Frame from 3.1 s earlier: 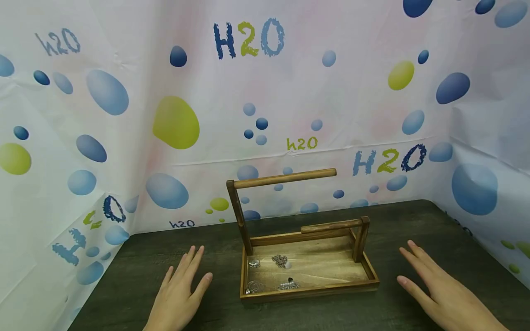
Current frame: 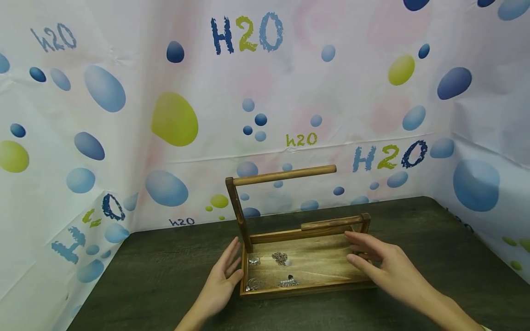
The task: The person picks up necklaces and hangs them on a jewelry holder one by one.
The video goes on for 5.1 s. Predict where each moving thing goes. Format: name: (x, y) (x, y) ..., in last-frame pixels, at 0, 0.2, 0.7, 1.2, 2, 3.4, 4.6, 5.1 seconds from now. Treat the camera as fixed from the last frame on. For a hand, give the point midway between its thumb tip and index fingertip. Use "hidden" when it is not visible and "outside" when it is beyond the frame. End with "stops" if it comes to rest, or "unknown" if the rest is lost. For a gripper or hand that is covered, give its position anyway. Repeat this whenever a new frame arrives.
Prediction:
left hand: (240, 252) (242, 253) (245, 257) stops
right hand: (346, 247) (341, 248) (328, 249) (320, 250) (308, 255) (290, 266) (283, 270) (282, 272)

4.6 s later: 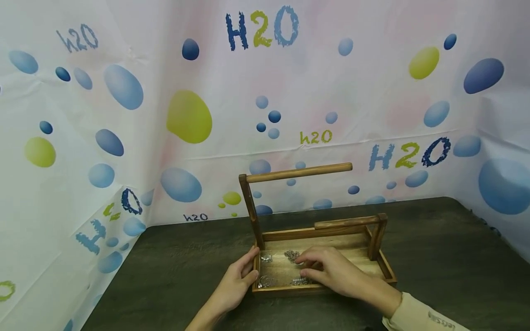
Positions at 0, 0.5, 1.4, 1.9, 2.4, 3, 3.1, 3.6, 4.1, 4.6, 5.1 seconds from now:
right hand: (295, 270) (295, 272) (289, 278) (288, 282) (288, 286) (288, 286) (289, 286) (290, 286) (289, 283) (284, 277) (282, 265)

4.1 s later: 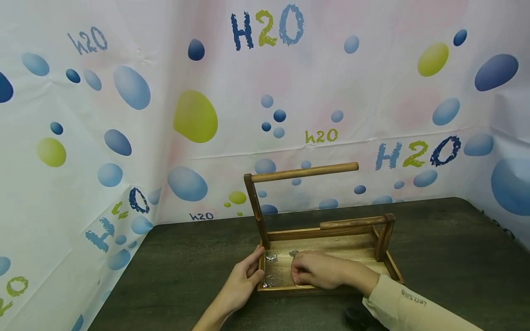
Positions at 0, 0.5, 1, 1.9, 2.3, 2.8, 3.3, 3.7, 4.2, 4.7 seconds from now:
silver chain necklace with small white beads: (298, 284) (296, 280) (297, 275) (293, 267) (289, 262) (289, 257) (288, 252) (288, 246) (281, 241) (275, 237)
right hand: (294, 283) (289, 277) (287, 265) (284, 246) (279, 240) (275, 231) (272, 222) (271, 216) (270, 211) (266, 217)

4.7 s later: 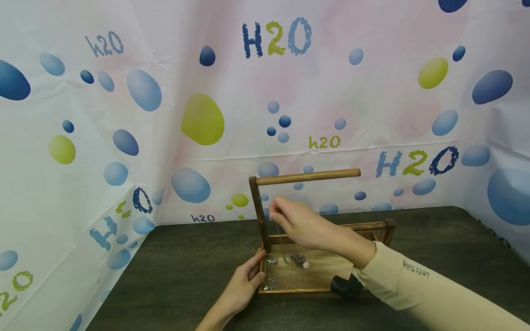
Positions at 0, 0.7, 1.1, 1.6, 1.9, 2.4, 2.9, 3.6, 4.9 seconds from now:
silver chain necklace with small white beads: (280, 238) (281, 228) (291, 226) (285, 224) (291, 221) (288, 218) (290, 215) (296, 212) (316, 206)
right hand: (270, 218) (270, 203) (272, 194) (273, 186) (273, 184) (274, 181) (281, 178) (287, 176) (310, 176)

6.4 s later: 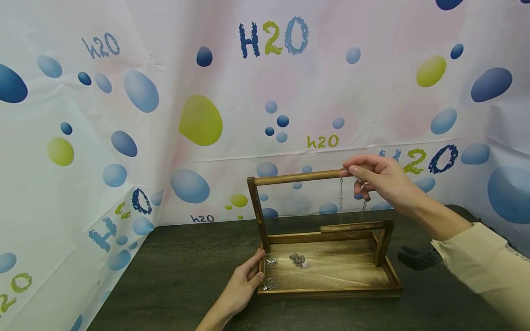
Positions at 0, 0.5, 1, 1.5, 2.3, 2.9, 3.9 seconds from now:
silver chain necklace with small white beads: (349, 200) (360, 200) (371, 200) (380, 197) (373, 194) (360, 193) (346, 195)
right hand: (347, 168) (360, 169) (370, 168) (379, 167) (372, 159) (356, 158) (340, 158)

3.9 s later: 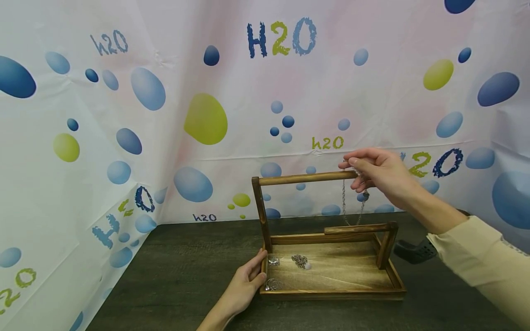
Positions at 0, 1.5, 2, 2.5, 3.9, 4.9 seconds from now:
silver chain necklace with small white beads: (351, 196) (320, 201) (305, 202) (289, 202) (276, 212) (274, 209)
right hand: (345, 159) (309, 167) (295, 170) (281, 169) (265, 181) (271, 201)

